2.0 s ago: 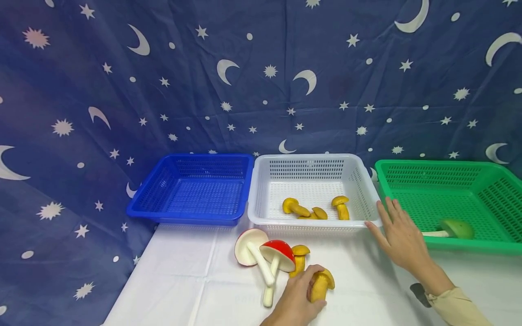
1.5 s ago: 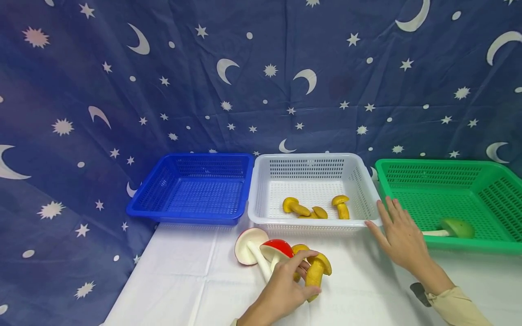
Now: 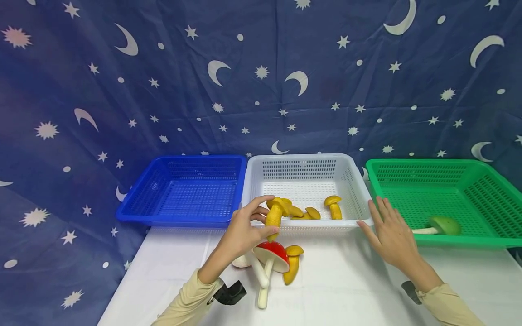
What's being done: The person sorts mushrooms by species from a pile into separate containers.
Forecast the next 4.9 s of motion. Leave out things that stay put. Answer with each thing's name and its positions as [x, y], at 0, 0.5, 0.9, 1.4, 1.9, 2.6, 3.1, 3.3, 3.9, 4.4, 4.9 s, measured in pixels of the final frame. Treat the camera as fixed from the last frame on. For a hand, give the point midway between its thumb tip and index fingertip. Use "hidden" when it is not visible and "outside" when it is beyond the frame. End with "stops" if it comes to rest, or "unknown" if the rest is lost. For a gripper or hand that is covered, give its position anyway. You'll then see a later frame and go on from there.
yellow mushroom: [275, 216] [271, 204] [268, 200] [270, 199] [269, 203] [271, 207] stops
yellow mushroom: [292, 264] [292, 264] [292, 264] [292, 264] [292, 264] [292, 264] [292, 264] [292, 264] [292, 264] [292, 264] [301, 269]
left hand: [277, 214] [271, 202] [269, 198] [271, 195] [270, 200] [269, 205] [270, 206] [274, 207] [297, 232] [306, 250] [303, 263]

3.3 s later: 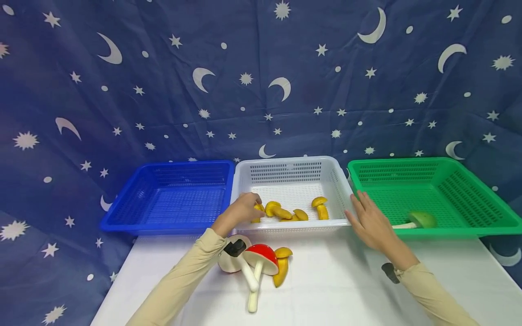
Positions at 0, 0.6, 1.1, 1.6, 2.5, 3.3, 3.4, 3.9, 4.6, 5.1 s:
yellow mushroom: [282, 265] [282, 265] [282, 265] [285, 269] [293, 262] [289, 239] [288, 234] [281, 213] [281, 195] [288, 188]
left hand: [262, 210] [284, 233] [294, 250] [292, 264] [300, 255] [292, 229] [290, 224] [280, 204] [280, 189] [287, 182]

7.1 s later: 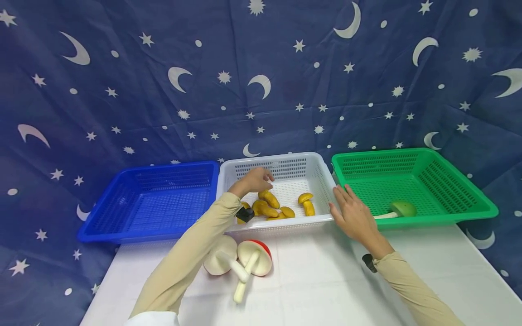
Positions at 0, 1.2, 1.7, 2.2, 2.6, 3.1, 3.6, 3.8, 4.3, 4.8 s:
red mushroom with white spots: [226, 259] [226, 259] [226, 259] [226, 259] [216, 263] [221, 260] [216, 258] [209, 255] [198, 246] [186, 226]
left hand: [272, 185] [245, 219] [233, 247] [229, 258] [223, 265] [224, 268] [218, 267] [212, 265] [200, 256] [188, 237]

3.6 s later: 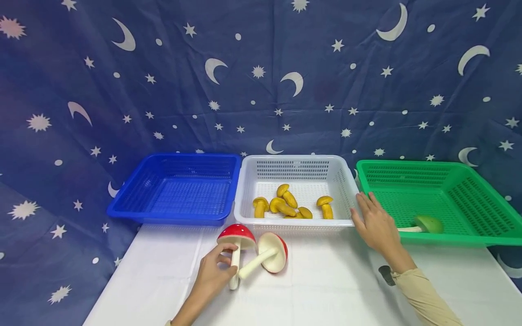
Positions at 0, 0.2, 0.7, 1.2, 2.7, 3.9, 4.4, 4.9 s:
red mushroom with white spots: [236, 249] [230, 246] [221, 235] [211, 214] [210, 179] [214, 190] stops
left hand: [235, 259] [230, 256] [220, 246] [210, 226] [209, 187] [212, 196] [210, 193] [214, 196]

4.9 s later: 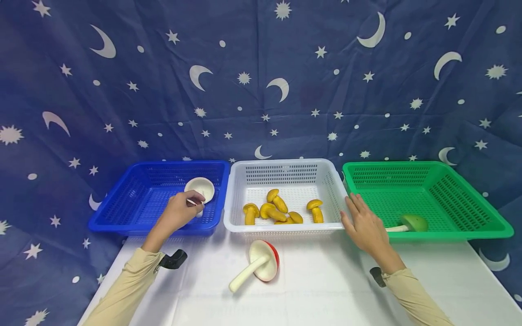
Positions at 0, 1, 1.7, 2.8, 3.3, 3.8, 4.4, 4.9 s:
red mushroom with white stem: [259, 263] [259, 263] [259, 263] [258, 264] [251, 256] [228, 238] [197, 213] [176, 197]
left hand: [203, 204] [219, 227] [232, 243] [252, 270] [242, 265] [221, 248] [193, 223] [174, 205]

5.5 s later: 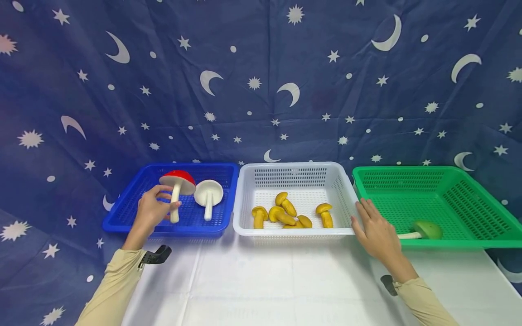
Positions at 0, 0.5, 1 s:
red mushroom with white stem: [176, 190] [176, 192] [176, 203]

